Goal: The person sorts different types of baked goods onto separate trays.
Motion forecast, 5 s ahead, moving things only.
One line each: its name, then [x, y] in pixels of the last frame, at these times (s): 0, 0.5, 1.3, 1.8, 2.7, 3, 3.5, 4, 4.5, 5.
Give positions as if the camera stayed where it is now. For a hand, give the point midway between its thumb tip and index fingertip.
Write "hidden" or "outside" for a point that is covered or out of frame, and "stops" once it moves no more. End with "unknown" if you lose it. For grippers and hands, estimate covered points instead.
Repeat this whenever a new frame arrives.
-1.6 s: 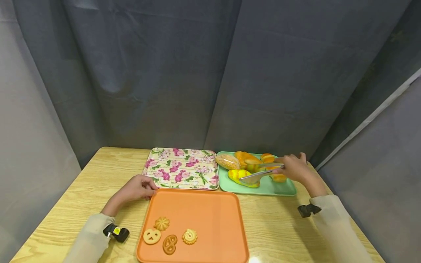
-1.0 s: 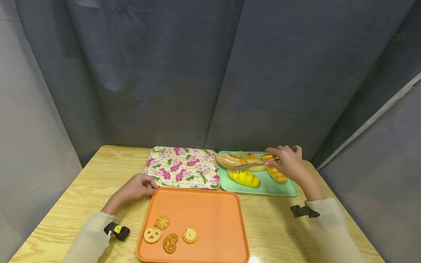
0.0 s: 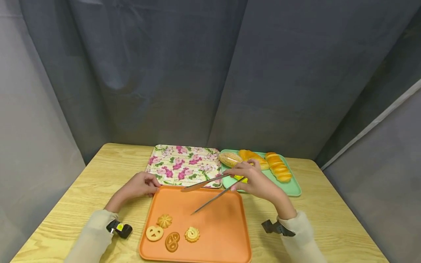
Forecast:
metal tongs: [214, 188] [210, 207] [209, 212] [210, 212] [209, 210] [209, 209] [210, 203] [214, 179] [223, 158] [224, 158]
round swirl cookie: [192, 234] [192, 234] [192, 234] [192, 234] [192, 233] [192, 229] [192, 221] [193, 188] [203, 158] [204, 158]
right hand: [232, 182] [227, 196] [226, 202] [226, 201] [224, 200] [225, 198] [226, 194] [234, 174] [238, 158] [239, 158]

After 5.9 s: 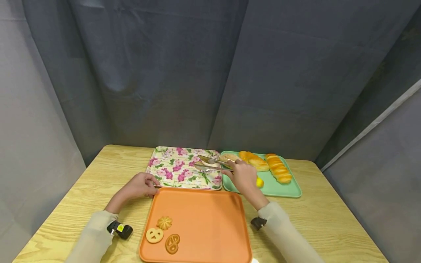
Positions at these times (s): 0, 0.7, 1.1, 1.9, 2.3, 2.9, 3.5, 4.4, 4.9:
metal tongs: [218, 164] [220, 161] [215, 160] [190, 202] [189, 209] [189, 210] [189, 209] [208, 173] [224, 162]
flower-shaped cookie: [164, 223] [164, 223] [164, 223] [164, 223] [164, 223] [165, 221] [166, 218] [185, 173] [204, 159]
right hand: [230, 167] [232, 165] [231, 165] [205, 200] [205, 205] [206, 208] [207, 206] [222, 173] [238, 165]

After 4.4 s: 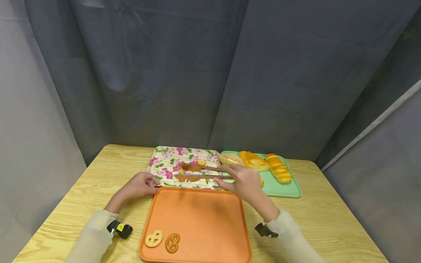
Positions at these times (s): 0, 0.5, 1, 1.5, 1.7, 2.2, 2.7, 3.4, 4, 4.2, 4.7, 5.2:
metal tongs: [208, 172] [224, 162] [230, 163] [234, 167] [233, 168] [231, 168] [230, 168] [230, 167] [214, 170] [205, 178] [187, 205] [180, 217]
flower-shaped cookie: [185, 172] [204, 158] [211, 160] [215, 167] [215, 168] [214, 168] [213, 169] stops
right hand: [222, 173] [238, 164] [244, 166] [246, 169] [245, 170] [244, 171] [244, 172] [243, 169] [230, 172] [222, 178] [205, 201] [199, 213]

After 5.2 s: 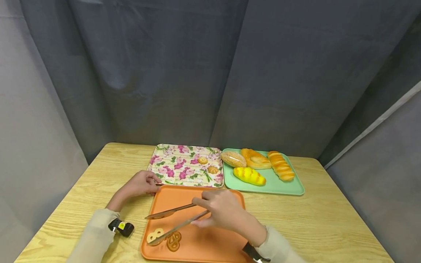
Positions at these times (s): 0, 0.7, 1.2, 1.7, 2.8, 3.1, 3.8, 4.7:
metal tongs: [182, 216] [178, 221] [181, 218] [177, 220] [178, 219] [179, 215] [189, 194] [207, 161]
pale three-hole cookie: [155, 236] [155, 236] [155, 236] [155, 236] [158, 231] [158, 227] [168, 199] [189, 162]
right hand: [200, 211] [197, 217] [199, 214] [196, 216] [199, 216] [200, 213] [209, 193] [226, 164]

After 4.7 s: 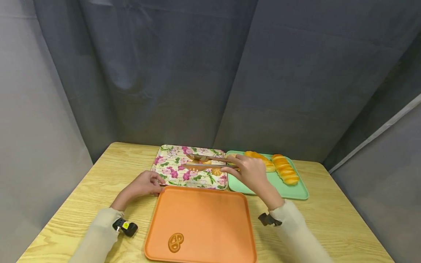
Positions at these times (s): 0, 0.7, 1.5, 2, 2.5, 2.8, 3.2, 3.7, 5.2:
metal tongs: [212, 162] [215, 164] [216, 167] [216, 166] [216, 166] [211, 169] [206, 178] [198, 205] [191, 221]
pale three-hole cookie: [194, 163] [199, 165] [200, 169] stops
right hand: [230, 166] [231, 166] [231, 168] [230, 167] [231, 168] [228, 171] [225, 178] [218, 198] [211, 212]

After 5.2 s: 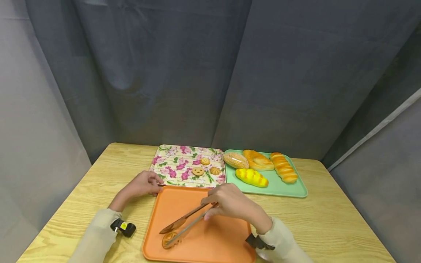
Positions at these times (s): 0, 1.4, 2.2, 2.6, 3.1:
metal tongs: [189, 221] [189, 208] [193, 193] [194, 182] [203, 162]
brown pretzel cookie: [170, 240] [172, 219] [174, 201] [176, 186] [184, 162]
right hand: [209, 212] [208, 202] [213, 190] [216, 180] [220, 166]

